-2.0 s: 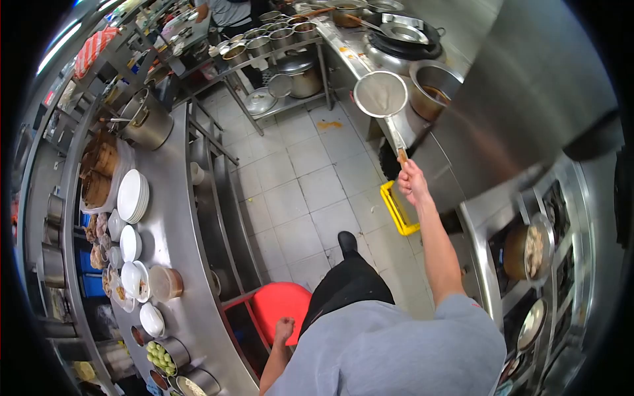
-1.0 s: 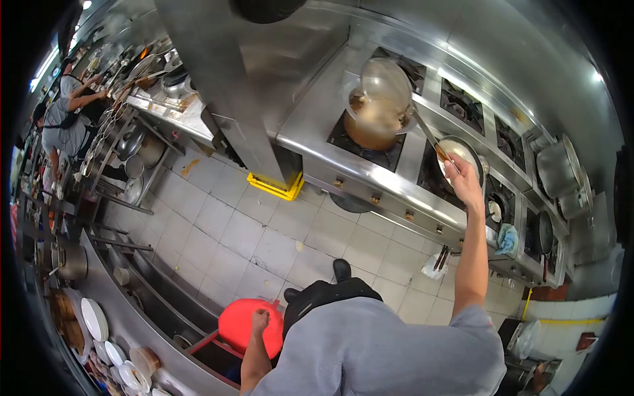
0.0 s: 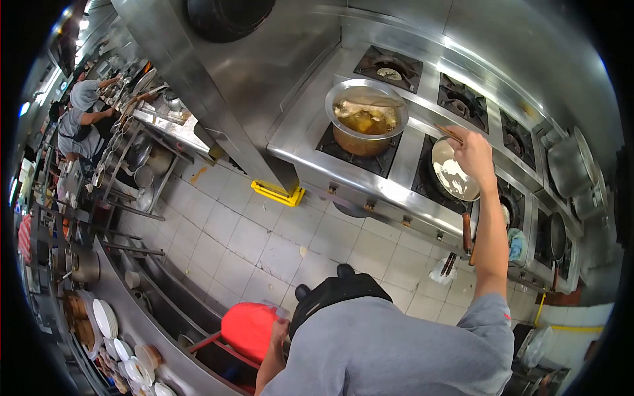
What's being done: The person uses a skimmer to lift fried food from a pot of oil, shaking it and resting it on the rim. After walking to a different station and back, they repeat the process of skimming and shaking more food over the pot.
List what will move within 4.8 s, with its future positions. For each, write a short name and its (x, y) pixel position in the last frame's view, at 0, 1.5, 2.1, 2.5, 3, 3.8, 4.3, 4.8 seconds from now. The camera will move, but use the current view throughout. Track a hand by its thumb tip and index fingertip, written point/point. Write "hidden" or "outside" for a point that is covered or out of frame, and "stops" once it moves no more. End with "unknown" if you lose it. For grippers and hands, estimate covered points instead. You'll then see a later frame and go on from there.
mesh skimmer with wooden handle: (402, 109) (375, 129) stops
left hand: (287, 321)/(289, 322) (274, 323)/(275, 325) (272, 322)/(271, 324) (266, 325)/(265, 327) (268, 320)/(266, 316) (309, 328)/(304, 328) (317, 331)/(312, 328) (315, 332)/(310, 330)
right hand: (454, 141)/(453, 130) (395, 142)/(403, 133) (350, 296)/(354, 295) (359, 297)/(359, 297) (367, 314)/(368, 313) (399, 339)/(400, 339) (400, 341)/(402, 339) unknown

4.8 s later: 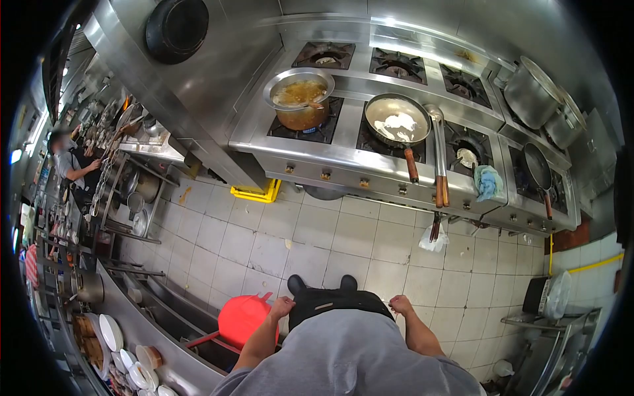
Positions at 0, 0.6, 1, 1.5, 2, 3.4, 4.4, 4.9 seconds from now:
left hand: (294, 304)/(291, 304) (294, 304)/(291, 304) (294, 304)/(291, 304) (294, 304)/(291, 304) (294, 304)/(292, 304) (295, 303)/(292, 303) (290, 300)/(288, 301) (272, 305)/(273, 307)

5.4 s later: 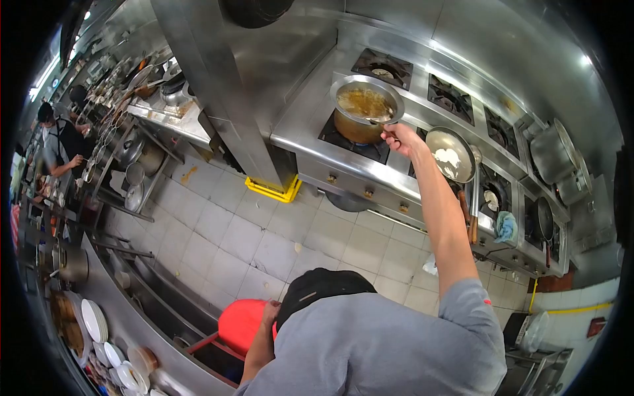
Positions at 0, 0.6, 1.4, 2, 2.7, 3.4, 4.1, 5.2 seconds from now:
mesh skimmer with wooden handle: (373, 121) (382, 98) (387, 115) (387, 111) (398, 98) (378, 120) (380, 116) (400, 100)
fried food pieces: (366, 104) (366, 104) (360, 98) (357, 94) (357, 93) (363, 93) (361, 90) (364, 98)
left hand: (280, 303)/(280, 304) (277, 301)/(275, 304) (286, 291)/(285, 293) (285, 286)/(284, 288) (289, 288)/(288, 289) stops
right hand: (387, 126)/(385, 129) (417, 125)/(415, 114) (416, 120)/(417, 125) (408, 139)/(406, 134) (430, 131)/(429, 121) (404, 122)/(405, 124) (405, 138)/(401, 134) (445, 117)/(437, 103)

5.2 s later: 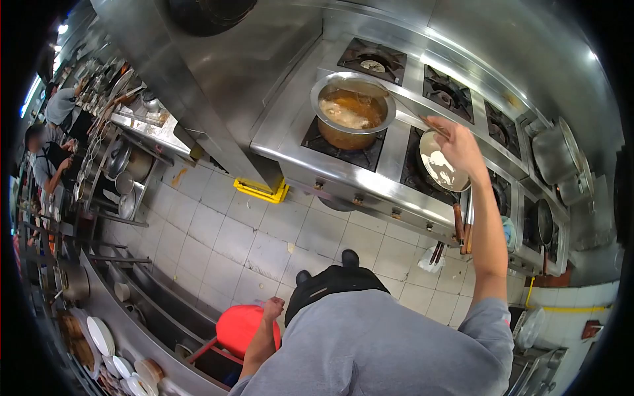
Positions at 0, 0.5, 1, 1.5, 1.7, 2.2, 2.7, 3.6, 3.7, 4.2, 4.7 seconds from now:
mesh skimmer with wooden handle: (390, 102) (378, 98) (378, 109) (396, 98) (380, 120) (367, 127) stops
left hand: (283, 301)/(283, 302) (285, 302)/(285, 302) (285, 308)/(284, 309) (283, 299)/(283, 301) (284, 300)/(285, 300) (284, 303)/(283, 303) (277, 310)/(277, 312) (258, 314)/(258, 314) (259, 311)/(259, 311) (262, 317)/(262, 316) (262, 316)/(262, 316)
right hand: (442, 138)/(433, 119) (426, 107)/(422, 108) (424, 117)/(416, 109) (442, 130)/(437, 133) (420, 151)/(414, 152) (388, 151)/(389, 147) (379, 146)/(384, 143) (366, 285)/(366, 285) (370, 284)/(370, 284) (356, 291)/(356, 291) (358, 287)/(357, 286)

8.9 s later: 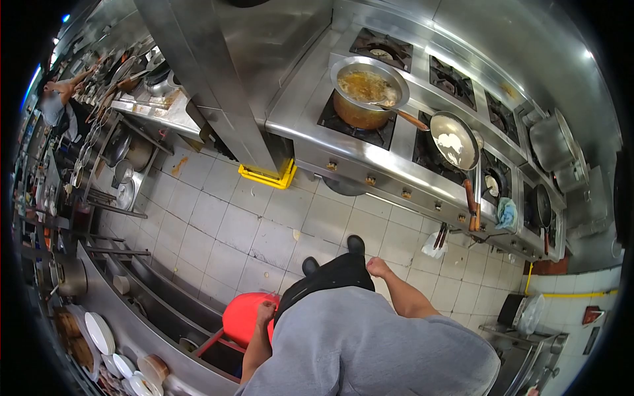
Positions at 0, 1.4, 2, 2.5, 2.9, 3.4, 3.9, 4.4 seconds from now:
left hand: (275, 303)/(275, 305) (308, 341)/(309, 342) (315, 345)/(314, 345) (313, 346)/(315, 346) (314, 344)/(313, 345) (312, 341)/(312, 342) (291, 316)/(293, 317) (291, 275)/(292, 275)
right hand: (370, 267)/(369, 270) (327, 173)/(330, 177) (327, 165)/(329, 170) (327, 165)/(329, 171) (327, 164)/(327, 169) (321, 175)/(325, 179) (406, 140)/(389, 144) (420, 119)/(411, 117)

